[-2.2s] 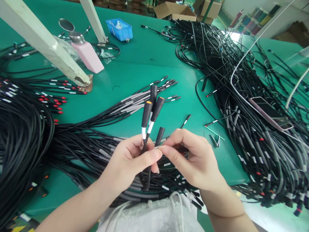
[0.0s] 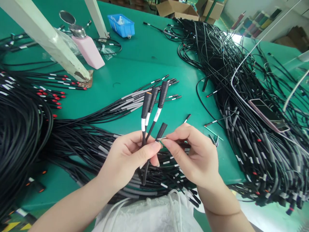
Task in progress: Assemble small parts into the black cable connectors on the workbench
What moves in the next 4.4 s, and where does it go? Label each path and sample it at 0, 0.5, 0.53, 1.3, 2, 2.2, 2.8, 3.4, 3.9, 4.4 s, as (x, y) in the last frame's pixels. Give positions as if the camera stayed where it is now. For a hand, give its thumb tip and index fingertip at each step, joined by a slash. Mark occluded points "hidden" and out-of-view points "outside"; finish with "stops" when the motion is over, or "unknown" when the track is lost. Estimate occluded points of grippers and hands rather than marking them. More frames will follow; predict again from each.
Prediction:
small metal blade: (161, 139) (164, 137) (164, 137) (170, 128) (169, 128) (169, 128) (167, 134) (172, 128) (167, 136) (170, 131)
left hand: (164, 145)/(158, 151) (162, 143)/(156, 151) (162, 143)/(156, 150) (162, 146)/(156, 153) (161, 147)/(155, 153) (160, 146)/(153, 152) (161, 146)/(153, 155) (162, 144)/(155, 152) (162, 146)/(154, 154) (162, 146)/(153, 156)
right hand: (164, 141)/(168, 145) (169, 138)/(173, 141) (169, 138)/(172, 141) (173, 132)/(175, 135) (171, 132)/(176, 136) (171, 133)/(176, 137) (167, 135)/(174, 141) (174, 130)/(180, 135) (167, 133)/(175, 140) (169, 132)/(177, 139)

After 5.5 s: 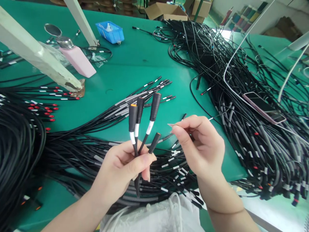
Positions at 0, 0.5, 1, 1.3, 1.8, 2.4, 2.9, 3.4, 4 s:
small metal blade: (171, 126) (163, 134) (162, 141) (163, 129) (165, 129) (165, 129) (158, 142) stops
left hand: (157, 156)/(147, 167) (157, 153)/(149, 164) (155, 154)/(146, 165) (157, 155)/(148, 165) (157, 154)/(148, 165) (158, 154)/(150, 164) (155, 151)/(148, 160) (157, 152)/(150, 162) (157, 150)/(149, 158)
right hand: (174, 130)/(176, 133) (167, 135)/(172, 140) (162, 139)/(169, 146) (170, 133)/(173, 141) (171, 133)/(174, 140) (171, 132)/(172, 139) (164, 143)/(163, 147) (165, 140)/(164, 149) (167, 140)/(167, 146)

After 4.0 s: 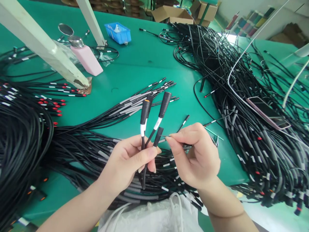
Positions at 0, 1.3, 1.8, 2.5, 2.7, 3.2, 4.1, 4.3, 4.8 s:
small metal blade: (163, 139) (171, 135) (163, 136) (163, 138) (161, 138) (162, 139) (161, 141) (161, 140) (163, 134)
left hand: (160, 148)/(152, 155) (161, 147)/(152, 156) (161, 147)/(149, 158) (158, 148)/(147, 162) (159, 149)/(147, 161) (158, 148)/(146, 162) (159, 148)/(150, 158) (159, 147)/(150, 157) (161, 150)/(153, 158)
right hand: (171, 138)/(172, 144) (175, 137)/(176, 142) (169, 142)/(167, 148) (170, 138)/(170, 144) (167, 137)/(168, 145) (168, 139)/(169, 146) (164, 142)/(170, 149) (166, 141)/(168, 148) (170, 136)/(170, 144)

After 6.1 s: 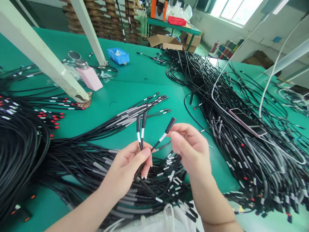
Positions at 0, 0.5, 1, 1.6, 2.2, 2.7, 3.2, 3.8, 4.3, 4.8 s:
black branched cable with connectors: (144, 147) (136, 152) (131, 154) (135, 155) stops
small metal blade: (168, 134) hidden hidden (164, 137) (160, 145) (157, 149) (160, 144) (161, 144) (159, 144) (160, 150)
left hand: (153, 146)/(151, 153) (141, 144)/(139, 147) (146, 145)/(144, 147) (154, 159)/(147, 164) (156, 163)/(147, 167) (155, 164)/(146, 166) (153, 166)/(144, 166) (153, 162)/(144, 164) (155, 163)/(144, 166) (155, 164)/(144, 166)
right hand: (172, 132)/(170, 129) (154, 148)/(155, 152) (141, 165)/(148, 163) (168, 142)/(159, 133) (164, 148)/(162, 150) (158, 152)/(159, 155) (164, 146)/(163, 147) (165, 145)/(165, 148) (164, 145)/(163, 149) (162, 147)/(164, 153)

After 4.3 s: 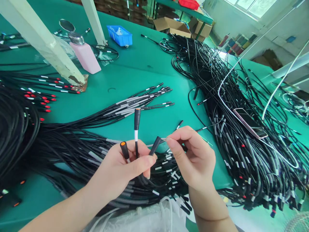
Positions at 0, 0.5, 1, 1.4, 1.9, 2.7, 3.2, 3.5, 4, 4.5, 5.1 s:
black branched cable with connectors: (137, 150) (138, 150) (139, 150) (139, 149) (139, 149) (139, 148) (141, 149) (141, 149) (146, 152) (139, 149) (137, 148)
small metal blade: (164, 139) (163, 146) (164, 134) (160, 142) (158, 144) (158, 143) (159, 146) (162, 144) (176, 129) (162, 144) (156, 149)
left hand: (157, 159)/(145, 161) (158, 160)/(145, 161) (159, 160)/(147, 162) (158, 158)/(146, 159) (159, 156)/(149, 160) (158, 154)/(145, 159) (162, 158)/(147, 160) (163, 159)/(146, 160) (168, 157)/(159, 159) (168, 165)/(145, 161) (162, 163)/(145, 156)
right hand: (169, 141)/(168, 145) (166, 143)/(168, 150) (171, 138)/(170, 141) (164, 144)/(165, 146) (163, 147)/(164, 149) (167, 145)/(164, 148) (168, 148)/(162, 154) (170, 146)/(166, 152) (180, 134)/(178, 128) (167, 145)/(168, 147) (163, 150)/(160, 155)

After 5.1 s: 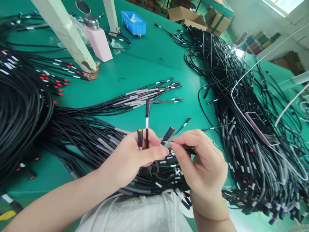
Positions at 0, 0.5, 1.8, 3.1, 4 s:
small metal blade: (167, 142) (177, 135) (166, 139) (175, 132) (181, 130)
right hand: (174, 144)/(172, 148) (177, 140)/(181, 138) (172, 139)/(172, 145) (178, 134)/(179, 136) (183, 133)/(186, 136)

